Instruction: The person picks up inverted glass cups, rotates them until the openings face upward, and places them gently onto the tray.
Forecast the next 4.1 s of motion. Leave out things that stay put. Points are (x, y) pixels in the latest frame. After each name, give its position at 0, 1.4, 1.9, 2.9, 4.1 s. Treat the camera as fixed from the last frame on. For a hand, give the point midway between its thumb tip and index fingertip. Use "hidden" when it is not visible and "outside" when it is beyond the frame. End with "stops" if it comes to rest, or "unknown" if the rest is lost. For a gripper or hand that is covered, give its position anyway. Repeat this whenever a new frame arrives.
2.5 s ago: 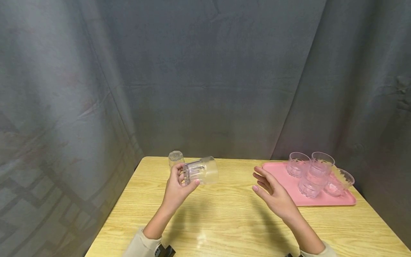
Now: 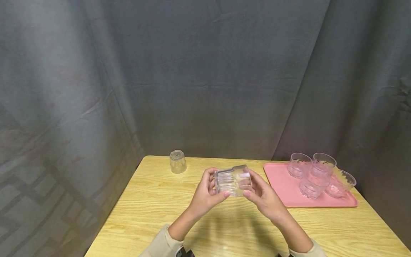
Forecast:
clear faceted glass cup: (233, 181) (256, 172) (265, 166) (275, 159) (277, 162)
left hand: (227, 183) (249, 183) (260, 187) (275, 192) (280, 199)
right hand: (246, 181) (269, 169) (279, 163) (286, 155) (285, 158)

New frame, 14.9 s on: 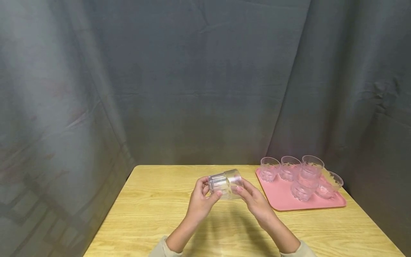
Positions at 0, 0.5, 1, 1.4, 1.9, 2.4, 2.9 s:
clear faceted glass cup: (225, 184) (229, 185) (234, 183) (241, 182) (248, 181) (256, 180) (265, 179)
left hand: (219, 187) (223, 187) (228, 185) (235, 185) (243, 185) (250, 185) (258, 193)
right hand: (240, 183) (243, 182) (248, 181) (254, 181) (262, 179) (270, 175) (278, 173)

